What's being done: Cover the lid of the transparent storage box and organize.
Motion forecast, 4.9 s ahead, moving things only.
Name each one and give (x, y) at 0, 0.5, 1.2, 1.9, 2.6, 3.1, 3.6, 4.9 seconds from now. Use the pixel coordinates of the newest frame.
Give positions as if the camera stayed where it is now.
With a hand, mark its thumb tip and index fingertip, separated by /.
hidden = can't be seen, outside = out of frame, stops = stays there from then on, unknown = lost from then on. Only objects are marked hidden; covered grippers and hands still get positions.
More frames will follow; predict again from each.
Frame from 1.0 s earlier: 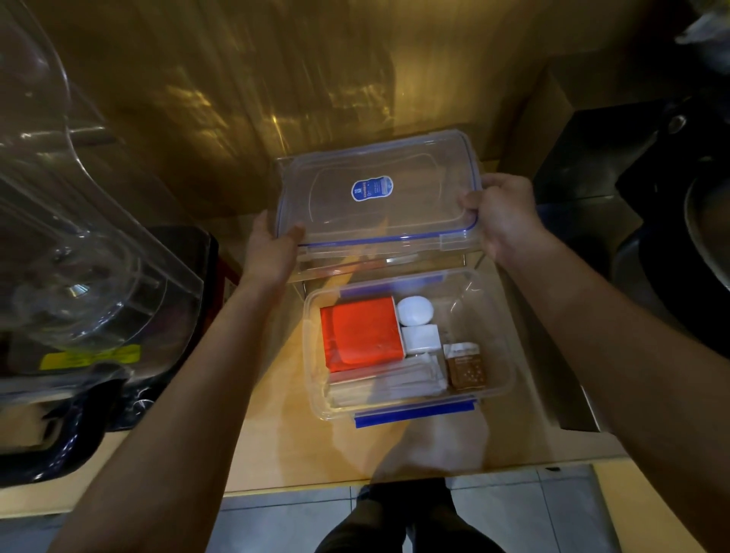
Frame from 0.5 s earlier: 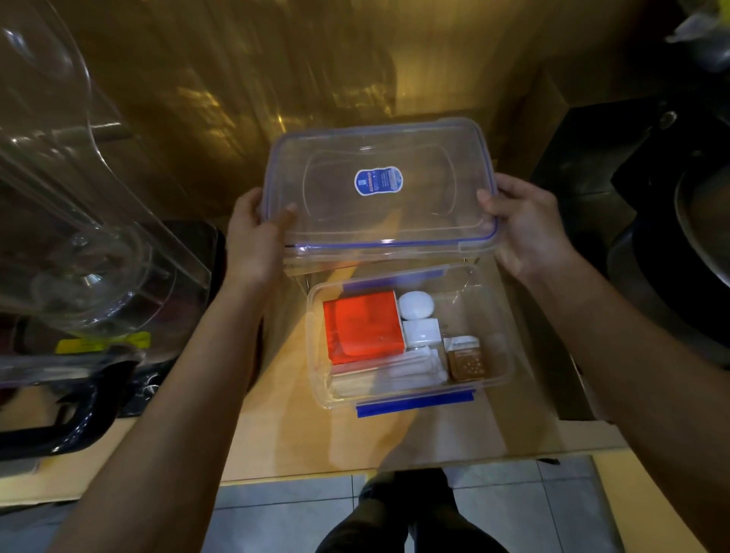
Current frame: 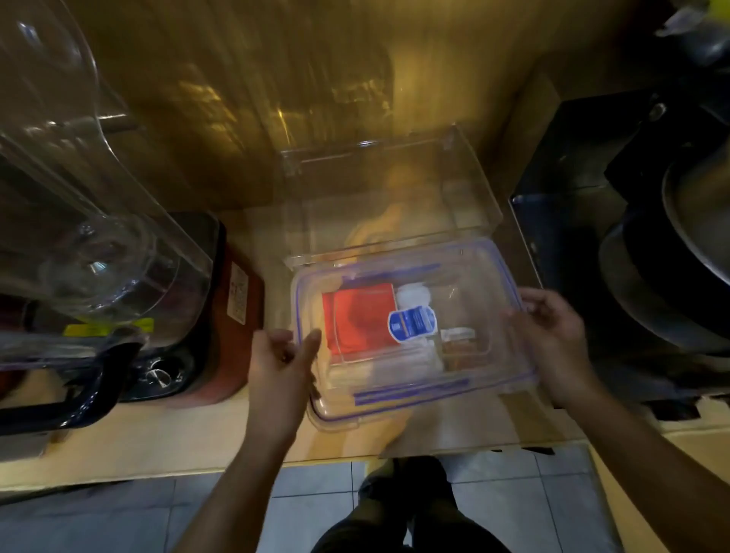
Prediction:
clear plastic lid with blue seal and label: (411, 325) (402, 308) (401, 330) (399, 324) (405, 332) stops
left hand: (311, 331)/(295, 338) (324, 320)/(310, 305) (325, 344)/(307, 334) (318, 325)/(302, 320) (355, 316)/(331, 277) (364, 326)/(342, 282) (366, 325)/(344, 283) (395, 430)/(427, 385)
right hand: (505, 310)/(508, 294) (487, 298)/(486, 287) (481, 315)/(482, 306) (478, 310)/(470, 312) (457, 295)/(465, 258) (425, 285)/(441, 266) (406, 278)/(424, 279) (409, 287)/(406, 264)

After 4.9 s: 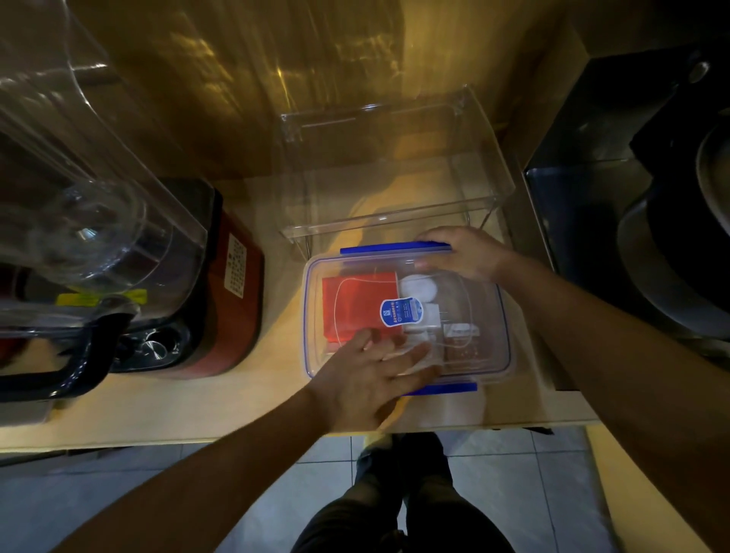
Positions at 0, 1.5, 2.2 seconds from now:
clear plastic lid with blue seal and label: (405, 314) (405, 313) (411, 176)
clear storage box with blue latches: (405, 322) (405, 321) (412, 207)
left hand: (393, 407)/(427, 364) (328, 318)/(315, 323) (247, 221)/(282, 208)
right hand: (413, 264)/(410, 240) (477, 297)/(479, 301) (582, 175)/(545, 169)

